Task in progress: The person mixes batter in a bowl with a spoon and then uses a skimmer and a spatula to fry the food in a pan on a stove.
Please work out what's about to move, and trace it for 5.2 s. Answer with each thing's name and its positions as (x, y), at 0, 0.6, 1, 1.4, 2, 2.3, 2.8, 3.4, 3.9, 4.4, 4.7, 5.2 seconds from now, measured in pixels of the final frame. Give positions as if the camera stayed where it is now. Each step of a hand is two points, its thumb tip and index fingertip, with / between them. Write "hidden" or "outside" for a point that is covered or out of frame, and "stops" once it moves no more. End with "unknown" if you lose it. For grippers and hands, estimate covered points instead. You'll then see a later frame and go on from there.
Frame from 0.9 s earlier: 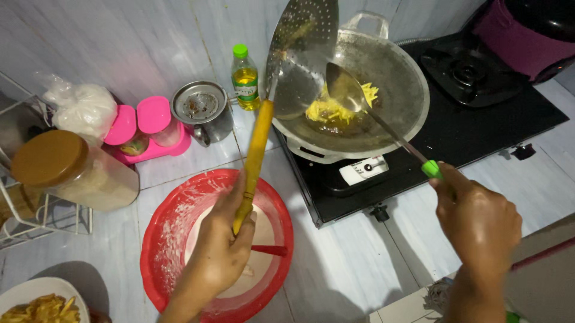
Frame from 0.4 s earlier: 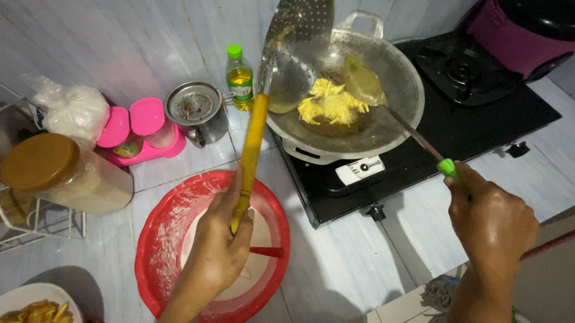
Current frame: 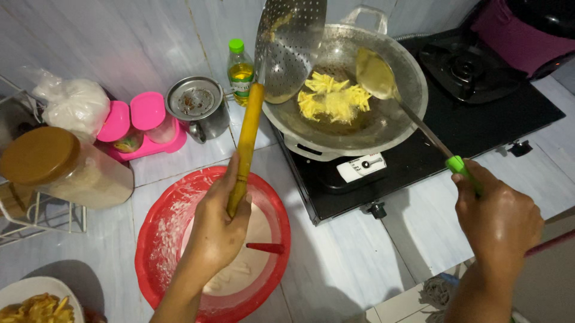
perforated metal skimmer with yellow handle: (261, 74) (272, 76) (269, 76) (265, 80) (266, 76) (285, 84) (294, 71) (297, 70) (291, 62) (290, 68) (290, 70) (279, 73)
metal spatula with green handle: (418, 121) (424, 132) (422, 135) (423, 138) (424, 136) (422, 139) (436, 154) (414, 148) (411, 128) (418, 143) (437, 145) (416, 131)
left hand: (246, 202)/(231, 156) (253, 201)/(239, 153) (249, 203)/(237, 155) (248, 204)/(233, 158) (249, 206)/(236, 159) (254, 211)/(247, 162) (252, 185)/(250, 138) (251, 177)/(251, 133) (244, 172)/(246, 125) (248, 176)/(248, 130) (250, 179)/(248, 136) (245, 193)/(239, 143)
right hand: (460, 178)/(476, 167) (452, 208)/(470, 194) (447, 207)/(463, 199) (446, 208)/(459, 201) (441, 212)/(459, 207) (444, 212)/(455, 210) (519, 190)/(511, 171) (488, 183)/(484, 165) (488, 167)/(486, 149) (497, 180)/(493, 164) (514, 188)/(512, 169) (475, 182)/(485, 166)

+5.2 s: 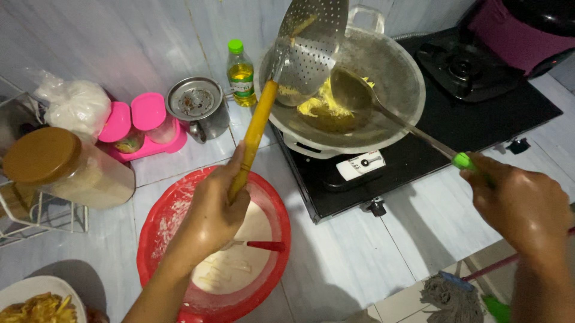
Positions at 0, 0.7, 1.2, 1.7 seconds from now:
perforated metal skimmer with yellow handle: (278, 72) (260, 67) (268, 70) (272, 54)
metal spatula with green handle: (412, 129) (418, 111) (403, 119) (396, 115)
left hand: (245, 190)/(239, 141) (238, 198)/(230, 144) (246, 199)/(237, 147) (250, 174)/(241, 127)
right hand: (471, 179)/(481, 163) (475, 164)/(486, 150) (456, 162)/(464, 148) (448, 157)/(458, 144)

